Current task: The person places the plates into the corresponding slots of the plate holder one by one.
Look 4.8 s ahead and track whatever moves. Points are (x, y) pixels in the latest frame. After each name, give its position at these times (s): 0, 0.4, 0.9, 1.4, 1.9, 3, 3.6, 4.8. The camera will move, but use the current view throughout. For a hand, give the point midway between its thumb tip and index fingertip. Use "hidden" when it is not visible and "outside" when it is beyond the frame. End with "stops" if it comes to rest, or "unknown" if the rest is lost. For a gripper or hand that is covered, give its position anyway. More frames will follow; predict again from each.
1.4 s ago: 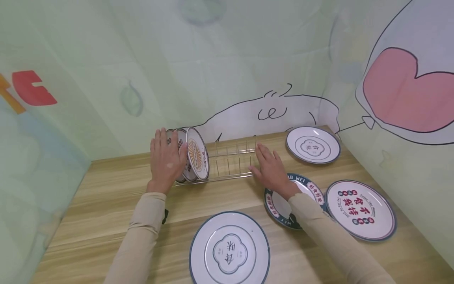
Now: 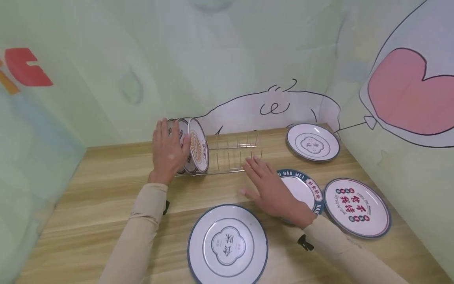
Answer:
large white plate with blue rim: (228, 245) (228, 245) (228, 245) (227, 247) (226, 238) (232, 189) (223, 167) (213, 142)
right hand: (234, 176) (220, 224) (220, 259) (222, 269) (223, 255) (229, 202) (216, 175) (202, 149)

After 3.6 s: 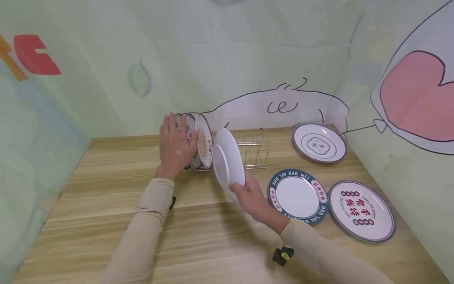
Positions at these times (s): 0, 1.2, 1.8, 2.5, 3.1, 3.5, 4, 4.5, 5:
large white plate with blue rim: (229, 164) (220, 138) (216, 136) stops
right hand: (223, 172) (209, 145) (206, 140) (201, 141) (202, 144) (214, 147) (243, 157) (264, 166) (269, 183)

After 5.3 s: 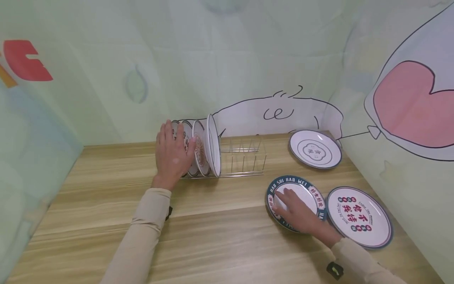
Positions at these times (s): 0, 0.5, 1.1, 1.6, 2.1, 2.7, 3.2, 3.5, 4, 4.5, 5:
plate with teal lettered border: (296, 204) (296, 205) (297, 200) (290, 199) (276, 189) (256, 196) (242, 191) (236, 183) (234, 166) (228, 155) (225, 150)
right hand: (265, 198) (262, 209) (268, 203) (266, 201) (268, 192) (248, 192) (236, 186) (230, 177) (227, 162) (221, 152) (215, 147)

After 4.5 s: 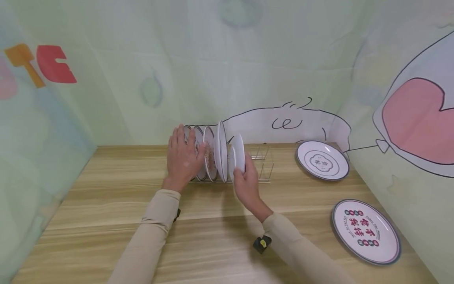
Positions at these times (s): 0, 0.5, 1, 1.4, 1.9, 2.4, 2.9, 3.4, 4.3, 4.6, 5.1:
right hand: (230, 158) (224, 152) (220, 150) (220, 149) (220, 150) (226, 146) (253, 145) (276, 150) (288, 160) (290, 162) (292, 165)

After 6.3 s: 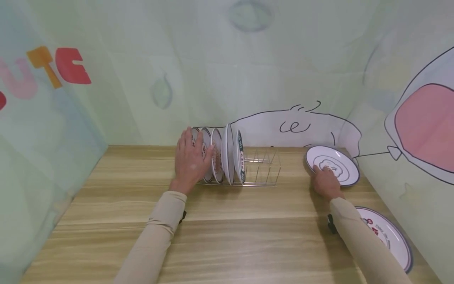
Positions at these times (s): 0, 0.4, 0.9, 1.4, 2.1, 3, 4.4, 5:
small white plate with flower outline: (332, 166) (329, 165) (328, 163) (321, 161) (304, 156) (305, 168) (270, 185) (261, 170)
right hand: (305, 172) (304, 169) (308, 167) (305, 166) (297, 169) (299, 183) (267, 191) (257, 174)

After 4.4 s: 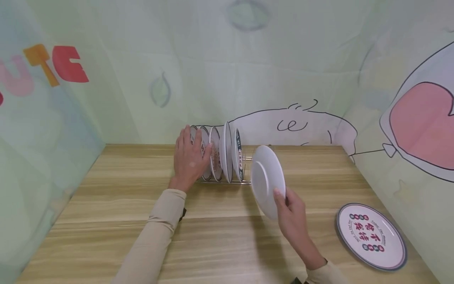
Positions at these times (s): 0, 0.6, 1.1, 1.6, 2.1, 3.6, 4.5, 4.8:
small white plate with flower outline: (268, 182) (260, 168) (256, 158) (249, 152) stops
right hand: (265, 188) (256, 172) (249, 161) (238, 158) (236, 160) (261, 166) (307, 184) (319, 192)

